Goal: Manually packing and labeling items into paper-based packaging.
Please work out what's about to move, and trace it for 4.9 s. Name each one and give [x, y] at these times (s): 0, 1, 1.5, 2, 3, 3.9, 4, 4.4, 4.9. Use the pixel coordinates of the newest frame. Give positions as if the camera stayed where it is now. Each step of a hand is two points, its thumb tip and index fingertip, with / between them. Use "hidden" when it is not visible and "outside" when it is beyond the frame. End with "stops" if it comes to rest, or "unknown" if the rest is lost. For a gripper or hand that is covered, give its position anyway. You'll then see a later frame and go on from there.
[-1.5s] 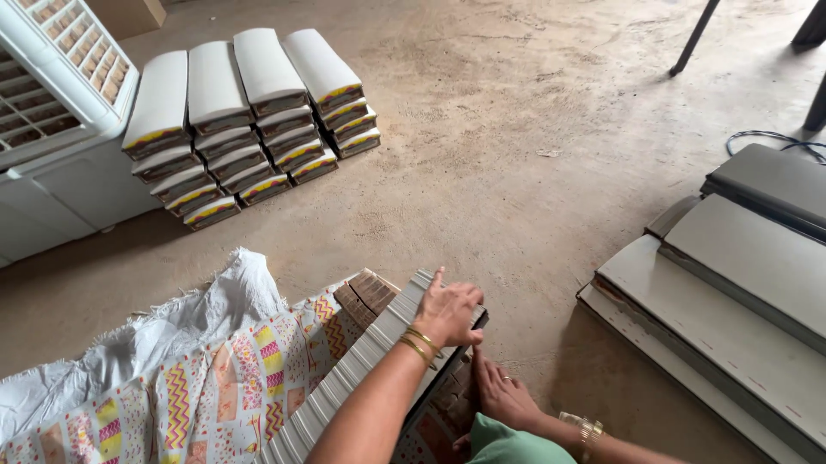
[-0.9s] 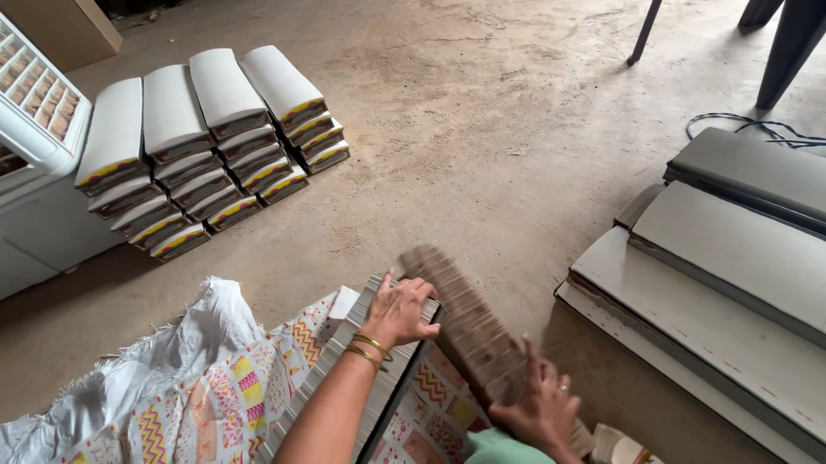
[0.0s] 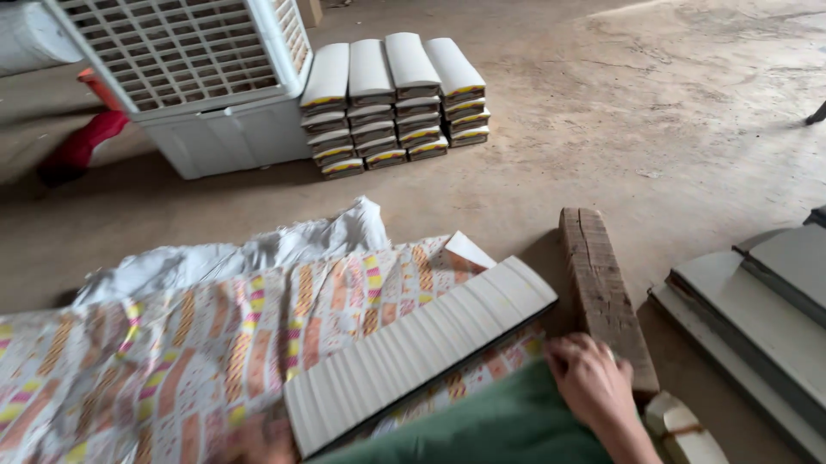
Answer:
long stack of white paper blanks: [419, 354] [398, 368] [425, 342] [393, 345] [399, 382] [377, 361] stops
left hand: [285, 413]/[278, 401] [250, 432]/[239, 436] unknown
right hand: [552, 354]/[557, 338] [497, 295]/[510, 281] [499, 289]/[517, 303] [507, 286]/[518, 287] [513, 314]/[520, 318] [516, 291]/[513, 287] [507, 286]/[504, 281] [501, 268]/[501, 264] [503, 244]/[498, 242]

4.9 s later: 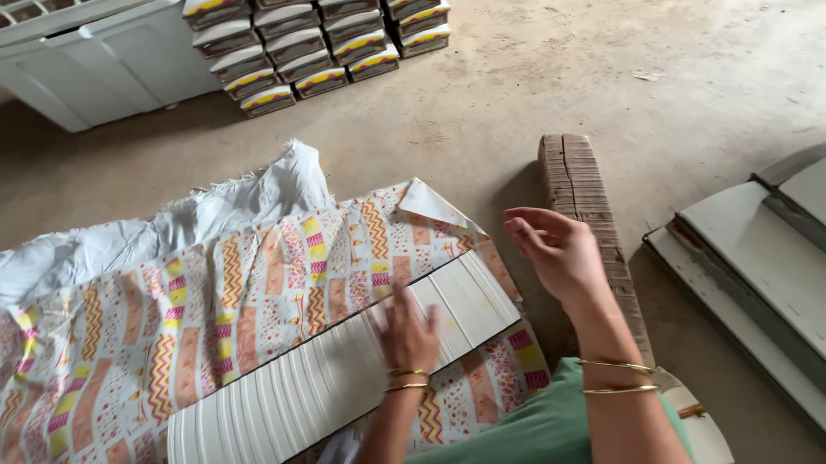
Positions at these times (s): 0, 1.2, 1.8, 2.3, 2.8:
left hand: [425, 308]/[388, 284] [482, 290]/[454, 263] [488, 297]/[459, 268] [490, 296]/[466, 267] [492, 275]/[472, 264]
right hand: [516, 222]/[506, 214] [486, 229]/[482, 222] [472, 240]/[471, 230] [508, 216]/[503, 214] [507, 209]/[504, 206]

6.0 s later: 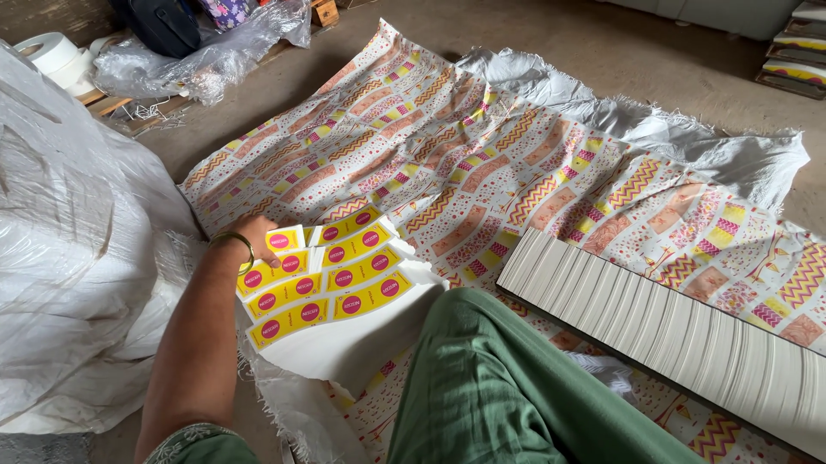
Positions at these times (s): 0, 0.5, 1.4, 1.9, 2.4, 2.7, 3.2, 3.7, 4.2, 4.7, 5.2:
small stack of yellow printed blanks: [268, 242] [270, 249] [269, 254] [283, 267] [236, 235] [352, 295] [477, 370] [477, 378] [483, 375] [566, 378] outside
left hand: [273, 268]/[272, 239] [281, 263]/[281, 246] [286, 253]/[282, 243] [291, 269]/[288, 252] [256, 222]/[237, 228] [355, 292]/[342, 280] [473, 377]/[483, 354] [405, 357]/[420, 325] [454, 379]/[445, 345] [534, 358]/[543, 351] outside

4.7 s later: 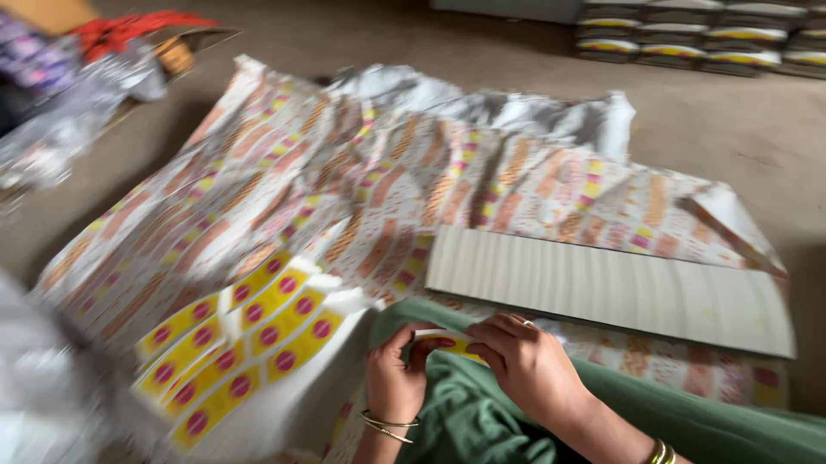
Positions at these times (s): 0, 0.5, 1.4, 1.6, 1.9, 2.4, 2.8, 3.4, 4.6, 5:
small stack of yellow printed blanks: [458, 345] [772, 296] [809, 309] [803, 309] [793, 305] [795, 306] [779, 309] [787, 303] hidden hidden
left hand: [431, 338]/[435, 329] [693, 269]/[675, 214] [814, 307]/[778, 235] [809, 304]/[772, 233] [806, 296]/[772, 229] [786, 297]/[753, 227] [781, 295]/[752, 228] [797, 285]/[753, 226] [498, 319]/[496, 310] [504, 317]/[503, 311]
right hand: [477, 348]/[472, 330] [781, 272]/[781, 267] [819, 296]/[820, 292] [812, 294]/[815, 291] [800, 290]/[803, 289] [808, 319]/[818, 324] [796, 324]/[799, 325] [783, 280]/[797, 288] outside outside

